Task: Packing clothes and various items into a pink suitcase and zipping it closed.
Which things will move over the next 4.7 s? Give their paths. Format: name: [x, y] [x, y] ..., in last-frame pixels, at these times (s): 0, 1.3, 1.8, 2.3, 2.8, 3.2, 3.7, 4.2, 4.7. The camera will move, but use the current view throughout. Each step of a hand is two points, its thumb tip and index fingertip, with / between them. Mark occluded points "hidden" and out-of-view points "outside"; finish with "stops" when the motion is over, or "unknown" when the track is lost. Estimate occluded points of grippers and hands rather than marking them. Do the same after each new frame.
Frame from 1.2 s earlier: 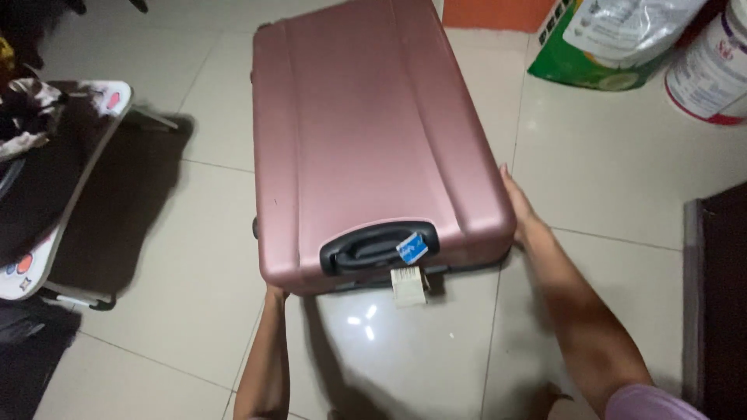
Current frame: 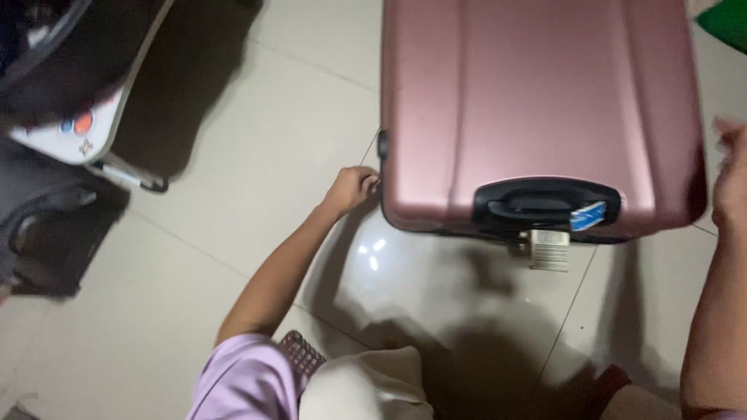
pink hard-shell suitcase: [539, 99] [515, 103] [534, 109] [539, 122] [531, 122] [530, 123] [527, 125] [510, 129] [515, 122]
left hand: [372, 176]/[377, 178] [368, 214]/[373, 205] [430, 251]/[433, 241] [431, 253]/[430, 247] [426, 248]/[434, 236] [441, 249]/[449, 232] [557, 263]/[597, 262] [549, 249]/[550, 237] [569, 247]/[563, 237]
right hand: [700, 135]/[677, 135] [381, 165]/[385, 161] [378, 163]/[368, 156] [432, 240]/[431, 254] [440, 242]/[441, 247] [489, 243]/[493, 251] [494, 247]/[513, 237] [479, 247]/[483, 252] [549, 249]/[551, 253]

